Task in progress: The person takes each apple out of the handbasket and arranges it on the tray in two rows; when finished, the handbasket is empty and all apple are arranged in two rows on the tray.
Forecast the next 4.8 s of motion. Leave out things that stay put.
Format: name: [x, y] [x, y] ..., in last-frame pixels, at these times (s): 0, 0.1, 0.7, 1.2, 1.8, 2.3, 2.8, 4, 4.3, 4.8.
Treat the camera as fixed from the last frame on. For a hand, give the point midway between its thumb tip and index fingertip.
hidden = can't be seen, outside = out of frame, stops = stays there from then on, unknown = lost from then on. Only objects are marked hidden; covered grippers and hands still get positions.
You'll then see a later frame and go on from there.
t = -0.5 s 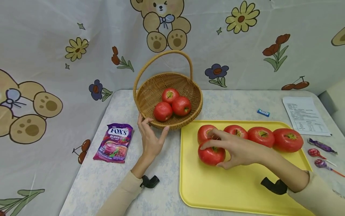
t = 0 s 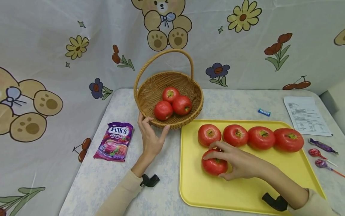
red apple: [182, 105] [182, 105] [182, 105] [182, 105] [182, 105] [182, 105] [180, 105] [181, 107] [181, 107] [180, 97]
right hand: [215, 169] [215, 170] [212, 172] [212, 170] [202, 132] [184, 113] [178, 106] [181, 110] [181, 108] [180, 97]

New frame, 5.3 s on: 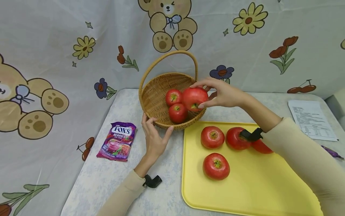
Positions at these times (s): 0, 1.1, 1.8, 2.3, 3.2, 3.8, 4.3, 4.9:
red apple: [195, 99] [249, 150] [246, 166] [245, 168] stops
right hand: [198, 98] [257, 149] [253, 164] [253, 164] [254, 165] [260, 162] [240, 142] [200, 120]

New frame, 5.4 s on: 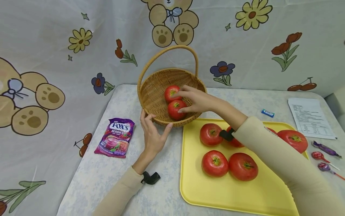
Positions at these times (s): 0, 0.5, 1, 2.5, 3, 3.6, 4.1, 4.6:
red apple: [177, 110] [176, 110] [177, 111] [180, 103] [199, 99] [231, 115] [263, 142] [283, 159]
right hand: [177, 106] [172, 110] [176, 113] [180, 106] [198, 102] [233, 121] [265, 150] [284, 168]

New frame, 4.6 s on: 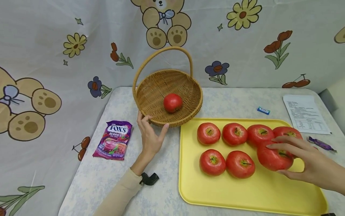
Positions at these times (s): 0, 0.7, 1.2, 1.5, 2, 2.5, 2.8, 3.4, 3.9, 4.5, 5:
red apple: [275, 155] [269, 161] [268, 162] [267, 163] [258, 162] stops
right hand: [279, 164] [272, 169] [270, 170] [269, 171] [267, 162] [239, 135] [221, 125] [184, 111] [172, 111] [175, 107] [175, 101]

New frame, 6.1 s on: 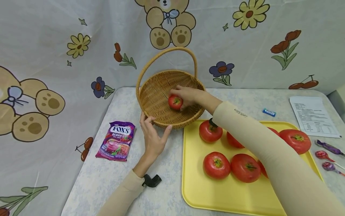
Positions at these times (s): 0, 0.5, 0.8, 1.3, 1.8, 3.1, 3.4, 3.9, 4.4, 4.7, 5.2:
red apple: [176, 102] [175, 102] [177, 100] [181, 97] [190, 96] [291, 146] [306, 158] [314, 168] [310, 171] [308, 171] [305, 169]
right hand: [177, 104] [176, 104] [177, 103] [181, 98] [191, 98] [298, 149] [314, 159] [320, 167] [314, 170] [311, 169] [306, 167]

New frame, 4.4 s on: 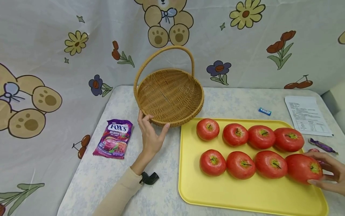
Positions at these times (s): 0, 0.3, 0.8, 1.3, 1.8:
right hand: [307, 167] [304, 166] [299, 164] [299, 163] [306, 161]

